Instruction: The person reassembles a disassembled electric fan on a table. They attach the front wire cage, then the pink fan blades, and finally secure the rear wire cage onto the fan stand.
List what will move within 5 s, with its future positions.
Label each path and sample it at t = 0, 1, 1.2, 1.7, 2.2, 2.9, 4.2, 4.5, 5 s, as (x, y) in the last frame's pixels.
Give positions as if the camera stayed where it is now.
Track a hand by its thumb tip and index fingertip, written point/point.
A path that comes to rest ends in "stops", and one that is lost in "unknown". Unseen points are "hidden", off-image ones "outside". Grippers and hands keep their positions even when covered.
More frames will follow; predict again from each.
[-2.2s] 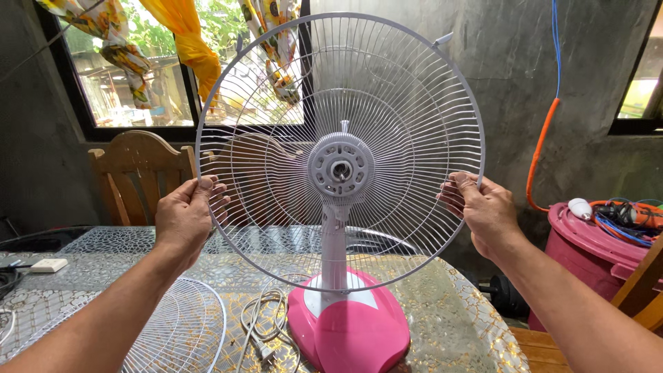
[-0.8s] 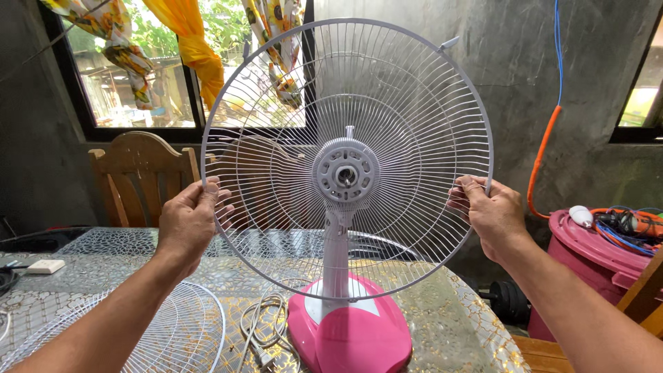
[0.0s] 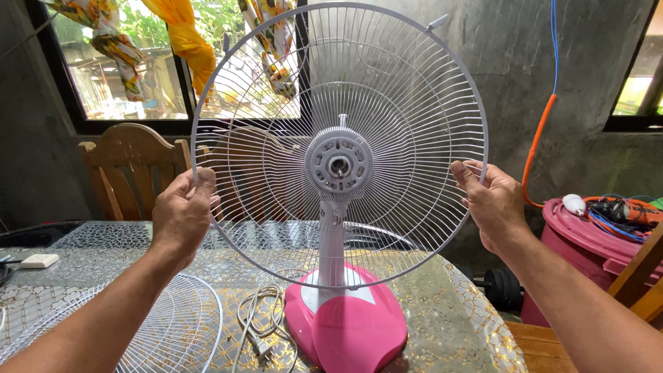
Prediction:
white rear wire fan cage with clips: (339, 156) (354, 160) stops
pink three-blade fan propeller: (353, 340) (353, 340) (353, 340) (353, 340) (353, 340) outside outside outside outside
left hand: (209, 173)/(204, 170) (196, 210)/(195, 218) (198, 224)/(193, 230) (227, 271)/(221, 278) (311, 357)/(301, 361) outside/(324, 356) outside outside outside
right hand: (456, 166)/(456, 170) (473, 204)/(479, 206) (476, 215)/(478, 220) (456, 260)/(463, 264) (400, 340)/(398, 339) outside (341, 372)/(348, 310) outside/(365, 314) outside/(400, 359)

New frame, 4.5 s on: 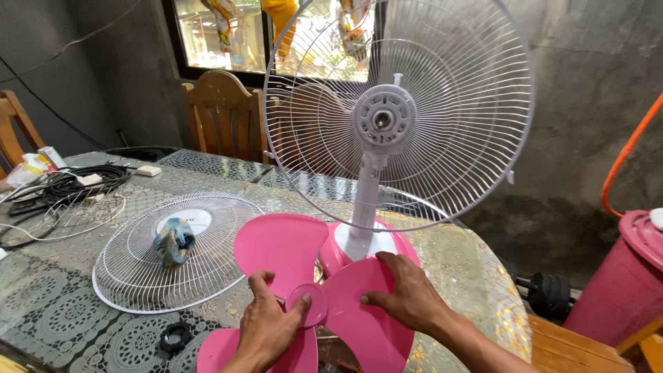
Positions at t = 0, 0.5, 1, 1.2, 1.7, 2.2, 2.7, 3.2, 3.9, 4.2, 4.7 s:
pink three-blade fan propeller: (307, 305) outside hidden hidden hidden (269, 305) (330, 228) (353, 175) (357, 188) (368, 181) (384, 148)
left hand: (308, 297)/(267, 273) (302, 334)/(252, 296) outside/(246, 318) (303, 372)/(244, 312) (298, 319)/(247, 267) (312, 208)/(267, 165) (338, 194)/(300, 166) (349, 171)/(318, 147) (352, 179)/(322, 160) (357, 176)/(325, 154) (372, 159)/(332, 145)
right hand: (362, 300)/(379, 252) (369, 346)/(396, 282) outside/(406, 312) outside/(374, 330) outside/(371, 310) (351, 277)/(377, 270) (371, 241)/(374, 235) (381, 215)/(383, 225) (381, 226)/(392, 238) (389, 220)/(403, 232) (398, 195)/(411, 201)

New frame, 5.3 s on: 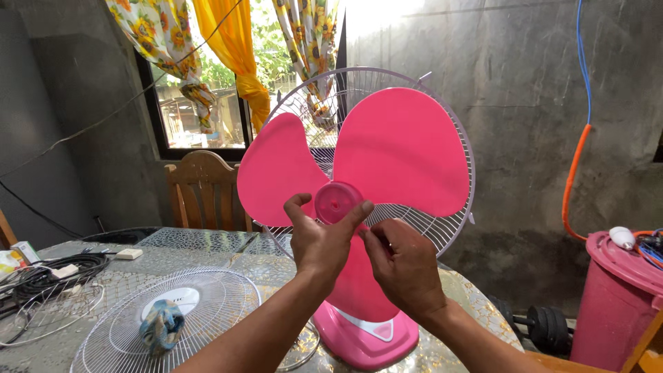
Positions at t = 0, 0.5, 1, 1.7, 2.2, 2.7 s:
pink three-blade fan propeller: (339, 204) (343, 208) (311, 219) (311, 241) (316, 243) (319, 238)
left hand: (370, 206)/(306, 200) (366, 203)/(347, 200) (297, 223)/(318, 216) (290, 243)/(318, 239) (294, 247)/(321, 241) (294, 239)/(323, 233)
right hand: (365, 234)/(374, 240) (370, 244)/(374, 240) (327, 291)/(338, 257) (319, 265)/(329, 225) (320, 279)/(319, 260) (335, 258)/(329, 225)

